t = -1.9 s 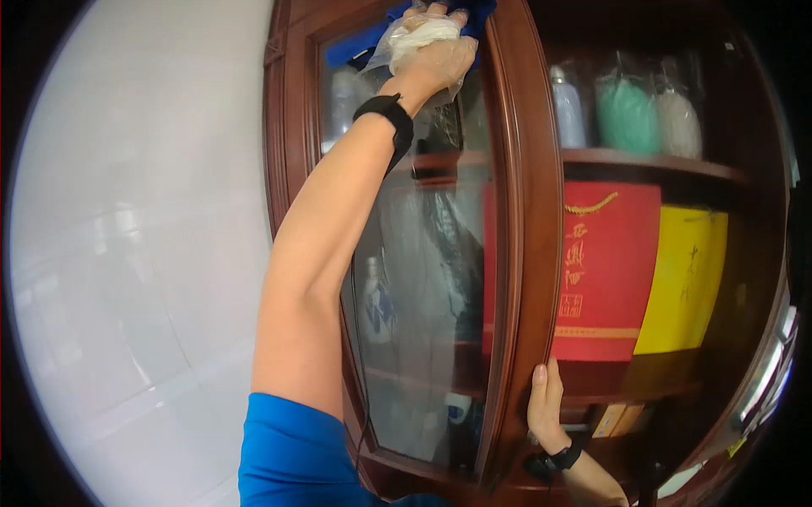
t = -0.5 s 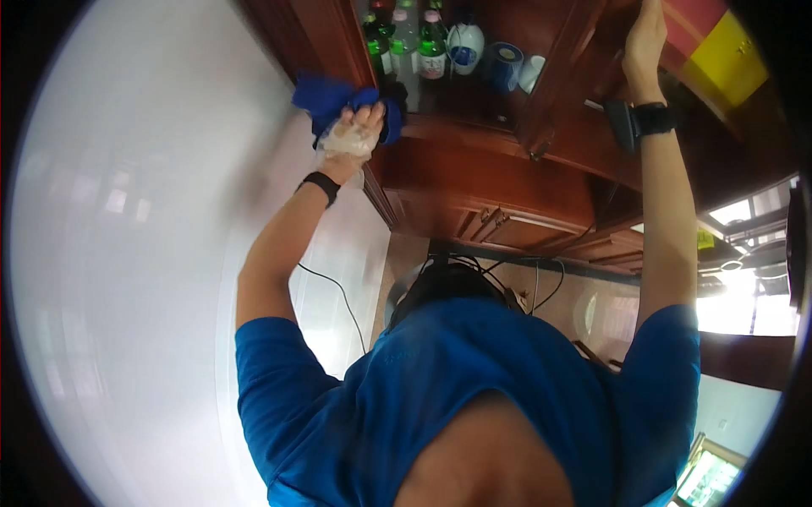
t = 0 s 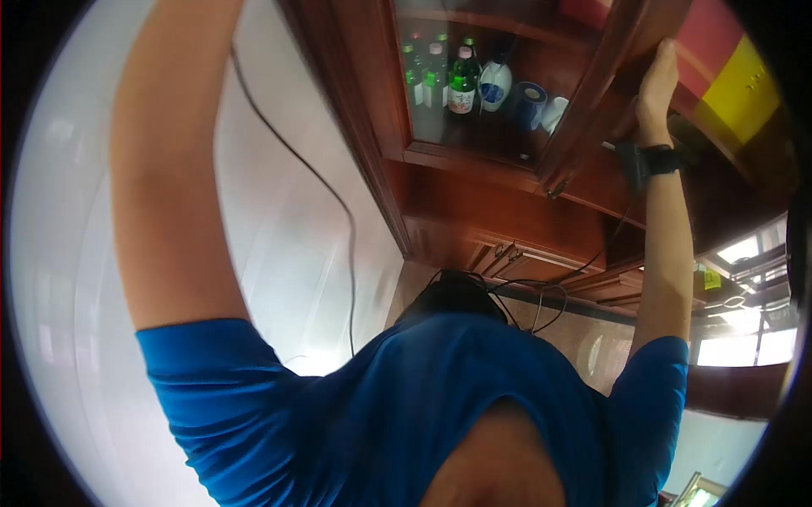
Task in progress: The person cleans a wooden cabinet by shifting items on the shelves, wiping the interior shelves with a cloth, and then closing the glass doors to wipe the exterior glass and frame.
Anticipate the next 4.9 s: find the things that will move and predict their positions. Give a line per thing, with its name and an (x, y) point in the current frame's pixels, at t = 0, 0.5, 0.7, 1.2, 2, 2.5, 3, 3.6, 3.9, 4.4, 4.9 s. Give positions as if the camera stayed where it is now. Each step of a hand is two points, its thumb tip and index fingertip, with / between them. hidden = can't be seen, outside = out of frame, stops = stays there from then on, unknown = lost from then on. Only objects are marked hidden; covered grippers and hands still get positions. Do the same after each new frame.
blue cleaning cloth: (428, 137) (478, 146) (485, 156) (573, 209) (590, 247) (547, 213) (585, 208) (643, 152) hidden hidden hidden
wood-framed glass cabinet door: (746, 311) (746, 311) (746, 311) (751, 330) (702, 202) (680, 161) hidden hidden hidden hidden hidden

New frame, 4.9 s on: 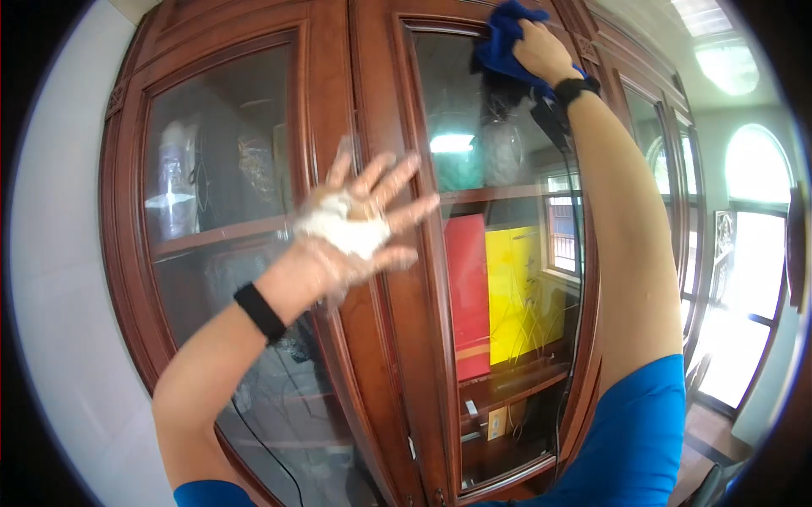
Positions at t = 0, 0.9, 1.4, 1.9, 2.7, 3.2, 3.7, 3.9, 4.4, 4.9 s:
blue cleaning cloth: (513, 46) (558, 102) (571, 401) (536, 114) (500, 445) (477, 141) (473, 396) (490, 469) (550, 463) (520, 399)
left hand: (411, 254)/(431, 201) (419, 199)/(434, 135) (408, 188)/(437, 133) (412, 189)/(430, 129) (418, 200)/(433, 142) (385, 265)/(399, 216) (398, 305)/(405, 259) (410, 319)/(414, 260) (421, 336)/(442, 269) (416, 314)/(436, 259)
right hand: (514, 35)/(514, 22) (539, 99)/(544, 78) (552, 403)/(557, 388) (517, 112)/(513, 87) (485, 453)/(478, 433) (454, 129)/(423, 105) (485, 389)/(477, 378) (464, 489)/(460, 476) (564, 454)/(557, 445) (535, 392)/(557, 365)

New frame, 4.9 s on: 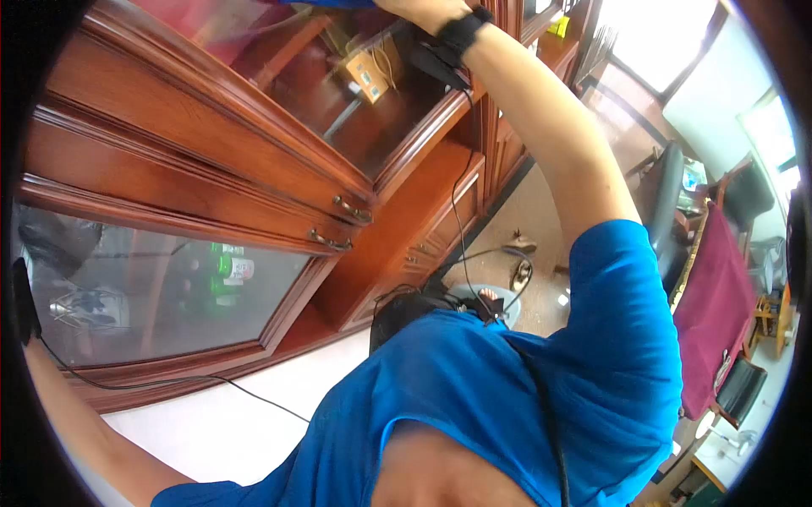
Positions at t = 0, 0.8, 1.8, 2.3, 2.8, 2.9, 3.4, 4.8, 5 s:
blue cleaning cloth: (336, 3) (436, 150) (621, 215) (649, 231) (646, 234) (645, 231) (643, 227) (644, 220) (649, 232)
right hand: outside (421, 181)/(417, 167) (626, 209)/(634, 192) (660, 220)/(674, 217) (655, 223)/(670, 218) (653, 220)/(668, 216) (651, 216)/(666, 210) (652, 221)/(658, 206) (653, 231)/(666, 219)

